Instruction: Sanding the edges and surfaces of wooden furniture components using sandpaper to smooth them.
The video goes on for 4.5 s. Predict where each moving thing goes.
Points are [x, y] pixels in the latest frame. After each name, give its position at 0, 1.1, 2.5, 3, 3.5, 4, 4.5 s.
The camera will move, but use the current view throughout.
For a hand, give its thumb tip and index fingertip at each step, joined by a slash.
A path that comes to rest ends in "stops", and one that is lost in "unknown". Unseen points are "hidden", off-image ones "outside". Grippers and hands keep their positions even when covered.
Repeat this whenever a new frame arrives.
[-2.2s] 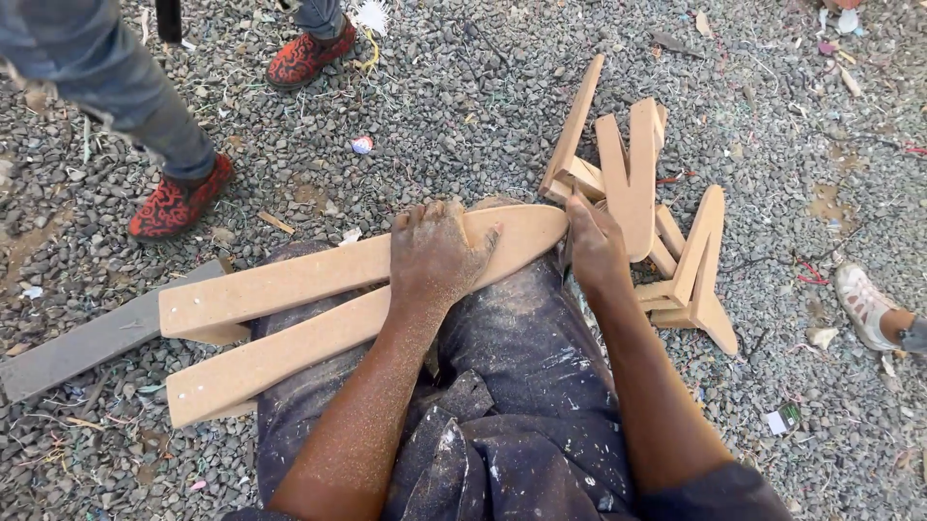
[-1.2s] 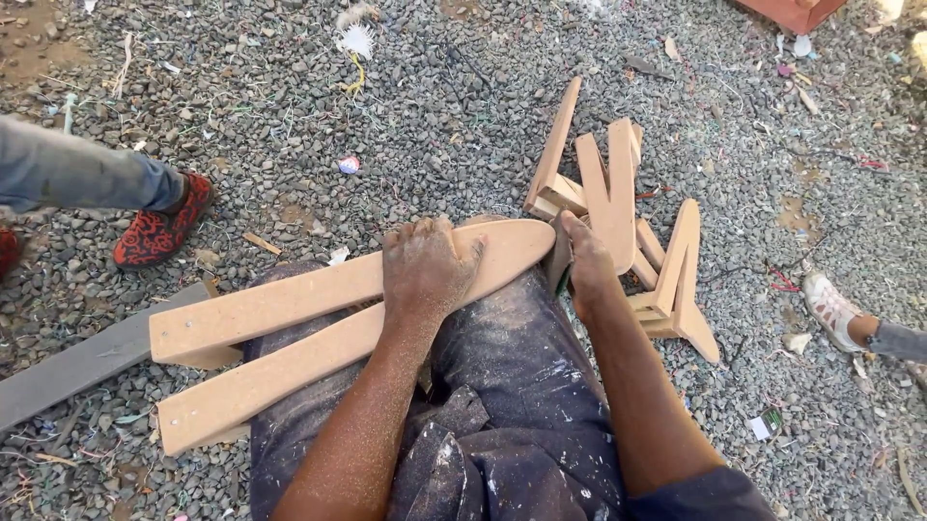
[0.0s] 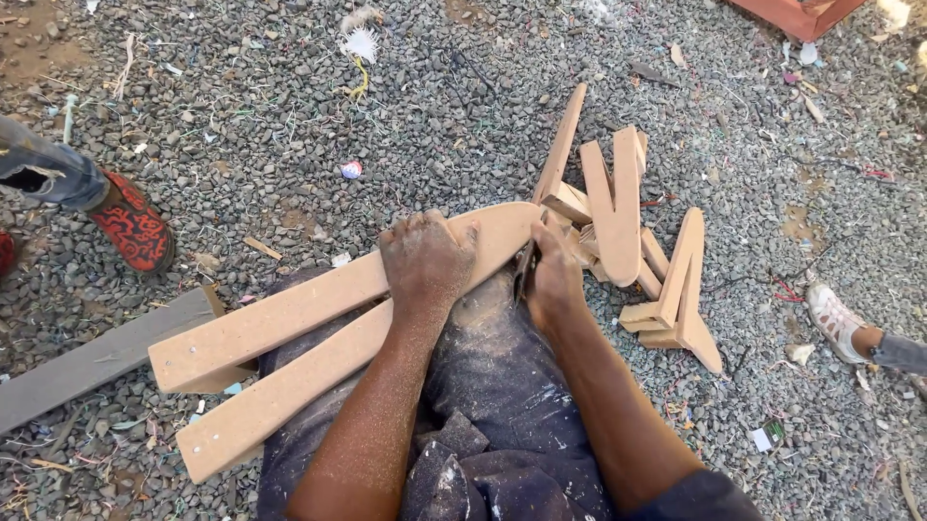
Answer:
dark folded sandpaper: [526, 266] [540, 190] [543, 213] [539, 209] [551, 219] [555, 229] [546, 222]
left hand: [468, 241]/[439, 239] [453, 217]/[445, 234] [449, 196]/[423, 202] [448, 199]/[422, 206] [504, 274]/[467, 215] [518, 284]/[473, 235] [521, 281]/[469, 238]
right hand: [539, 228]/[532, 221] [521, 195]/[543, 178] [559, 184]/[532, 180] [559, 177]/[522, 170] [570, 182]/[532, 175] [561, 211]/[544, 201] [529, 235]/[539, 213]

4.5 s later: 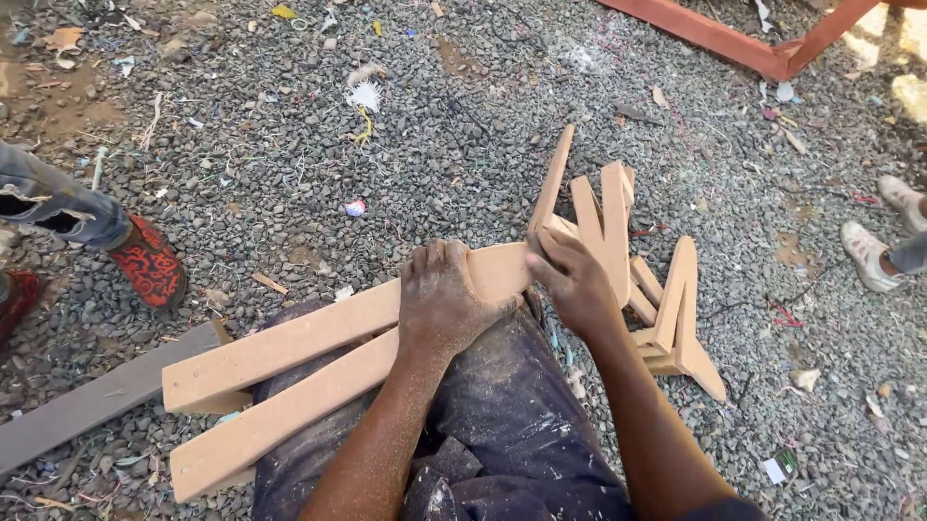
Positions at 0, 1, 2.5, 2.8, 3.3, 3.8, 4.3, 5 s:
dark folded sandpaper: [537, 246] [530, 224] [526, 227] [506, 288] [510, 223] [571, 278] [552, 282] [563, 299]
left hand: [516, 303]/[464, 263] [483, 244]/[457, 233] [436, 238]/[443, 237] [428, 231]/[444, 248] [444, 231]/[450, 251] [498, 282]/[471, 251] [527, 266]/[521, 246] [517, 256]/[493, 253]
right hand: [521, 258]/[531, 238] [523, 236]/[528, 220] [511, 243]/[523, 215] [484, 314]/[493, 265] [499, 240]/[502, 216] [583, 241]/[558, 245] [580, 244]/[560, 246] [571, 294]/[558, 272]

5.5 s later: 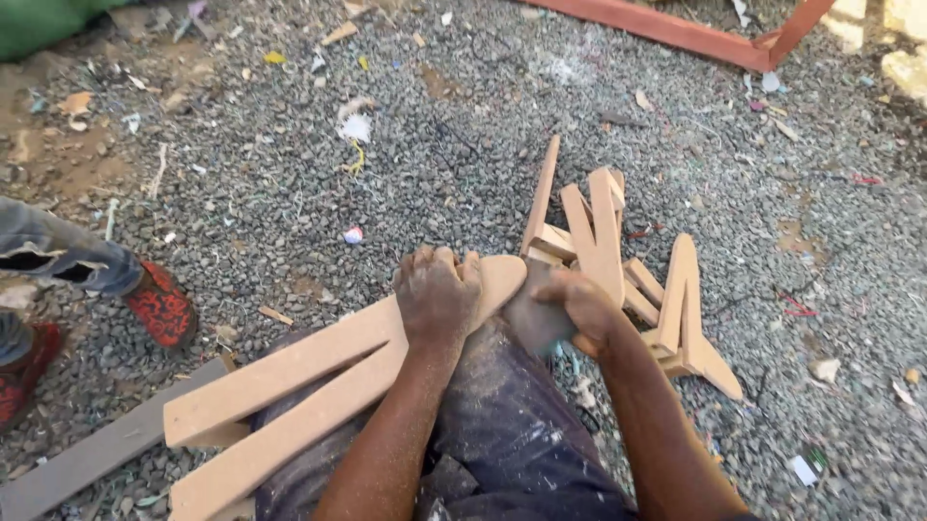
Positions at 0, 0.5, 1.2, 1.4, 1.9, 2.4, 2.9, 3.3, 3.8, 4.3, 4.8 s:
large V-shaped wooden furniture leg: [346, 366] [347, 367] [347, 370] [347, 364] [333, 363] [341, 367] [324, 371] [317, 404] [295, 425] [301, 421] [306, 423]
dark folded sandpaper: [537, 308] [539, 300] [525, 306] [522, 305] [498, 294] [518, 297] [499, 258] [485, 288] [454, 297] [463, 285] [494, 274]
left hand: [471, 257]/[456, 271] [473, 268]/[465, 270] [468, 275]/[453, 263] [478, 308]/[444, 269] [458, 294]/[410, 270] [470, 305]/[421, 279] [470, 306]/[423, 273] [463, 318]/[431, 302] [409, 340]/[401, 335] [411, 345]/[408, 341] [417, 346]/[405, 338]
right hand: [538, 292]/[537, 283] [542, 287]/[541, 284] [532, 298]/[532, 283] [525, 298]/[525, 282] [502, 287]/[499, 263] [516, 298]/[514, 276] [513, 289]/[499, 254] [499, 317]/[486, 281] [481, 312]/[445, 292] [491, 285]/[458, 278] [521, 281]/[493, 273]

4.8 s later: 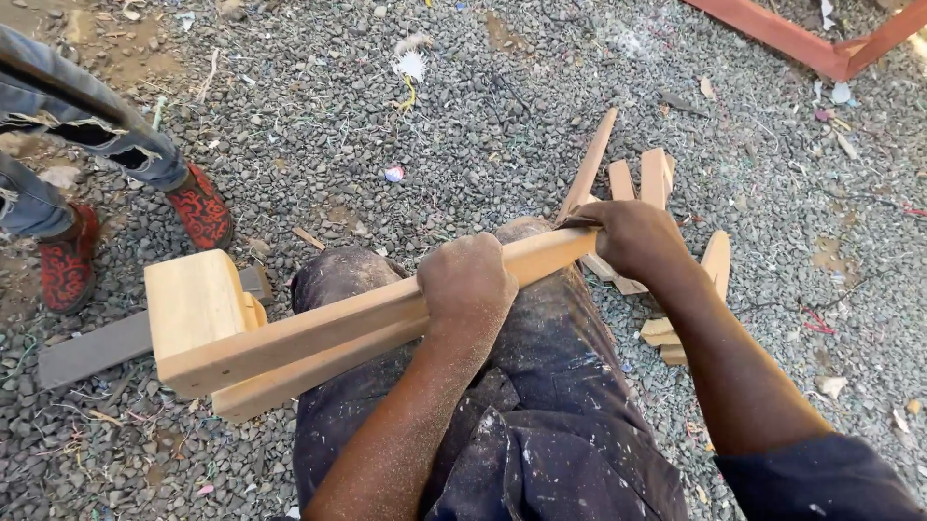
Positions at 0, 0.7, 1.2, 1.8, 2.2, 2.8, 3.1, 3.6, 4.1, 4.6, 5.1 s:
large V-shaped wooden furniture leg: [372, 326] [377, 323] [371, 317] [363, 320] [366, 324] [367, 323] [369, 323] [371, 305] [403, 275] stops
dark folded sandpaper: [578, 221] [527, 237] [518, 243] [574, 217] [578, 217] [604, 229] [534, 238] [607, 235] [557, 262] [558, 254] [565, 233]
left hand: [489, 276]/[477, 267] [489, 274]/[478, 270] [486, 268]/[477, 268] [489, 269]/[478, 265] [490, 271]/[480, 266] [494, 277]/[475, 263] [486, 276]/[479, 272] [485, 251]/[476, 250] [510, 214]/[470, 224] [504, 207]/[469, 226] [499, 195]/[463, 228]
right hand: [607, 233]/[575, 221] [561, 243]/[526, 227] [550, 260]/[512, 233] [606, 216]/[569, 209] [606, 217]/[569, 212] [625, 248]/[590, 226] [569, 238]/[518, 228] [615, 255]/[603, 234] [566, 275]/[564, 252] [559, 254]/[565, 244] [576, 242]/[574, 212]

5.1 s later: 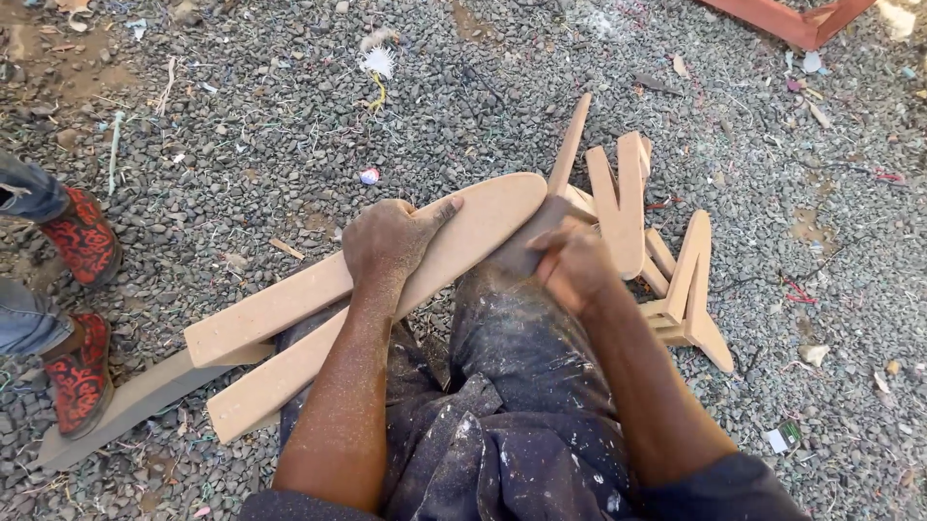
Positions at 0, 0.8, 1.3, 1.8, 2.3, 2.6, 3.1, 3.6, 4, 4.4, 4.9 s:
large V-shaped wooden furniture leg: [365, 291] [368, 295] [366, 301] [373, 299] [372, 304] [370, 306] [372, 309] [374, 304] stops
dark folded sandpaper: [530, 240] [481, 290] [502, 275] [547, 242] [497, 270] [477, 284] [518, 254] [558, 226] [506, 243] stops
left hand: [457, 208]/[424, 243] [454, 214]/[424, 255] [452, 211]/[425, 253] [454, 218]/[425, 258] [448, 223]/[421, 257] [447, 225]/[422, 258] [446, 244]/[437, 243] [476, 302]/[445, 230] [464, 305]/[444, 245] [466, 304]/[440, 248] [442, 255]/[425, 230]
right hand: [542, 249]/[537, 219] [501, 283]/[485, 250] [519, 272]/[507, 246] [565, 242]/[556, 221] [515, 272]/[505, 251] [496, 281]/[483, 257] [537, 255]/[531, 234] [554, 228]/[561, 213] [515, 271]/[503, 236] stops

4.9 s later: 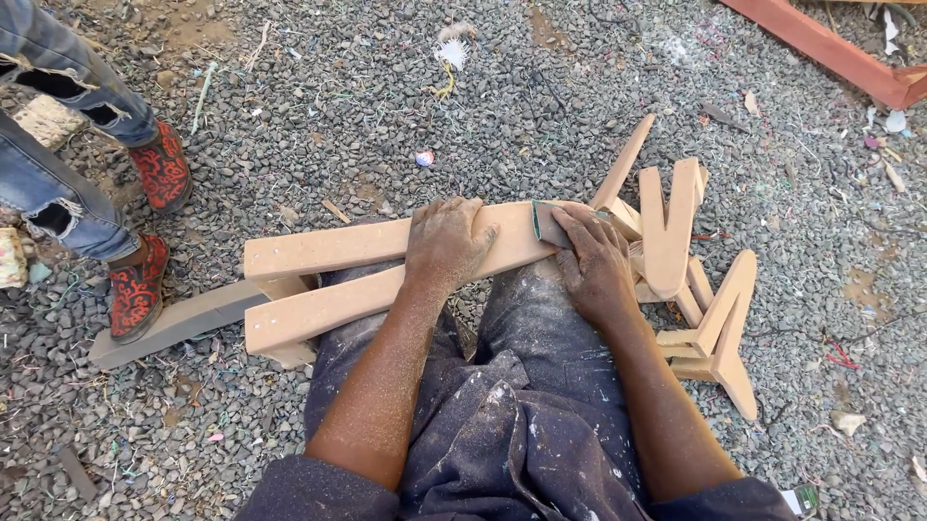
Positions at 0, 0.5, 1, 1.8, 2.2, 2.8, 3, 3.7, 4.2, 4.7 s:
dark folded sandpaper: [558, 224] [558, 223] [558, 225] [560, 221] [555, 226] [571, 222] [575, 219] [575, 222] [547, 240] [584, 235]
left hand: [492, 230]/[479, 205] [493, 231]/[479, 205] [494, 231]/[479, 207] [494, 227]/[478, 205] [493, 203]/[478, 182] [360, 176]/[445, 153] [348, 177]/[439, 154] [381, 173]/[434, 158] [492, 229]/[472, 212] [501, 295]/[479, 210]
right hand: [559, 253]/[554, 214] [558, 251]/[553, 211] [560, 253]/[555, 213] [561, 250]/[556, 211] [547, 259]/[550, 215] [533, 246]/[553, 201] [538, 239]/[562, 188] [542, 242]/[565, 194] [525, 261]/[532, 228] [556, 269]/[573, 222]

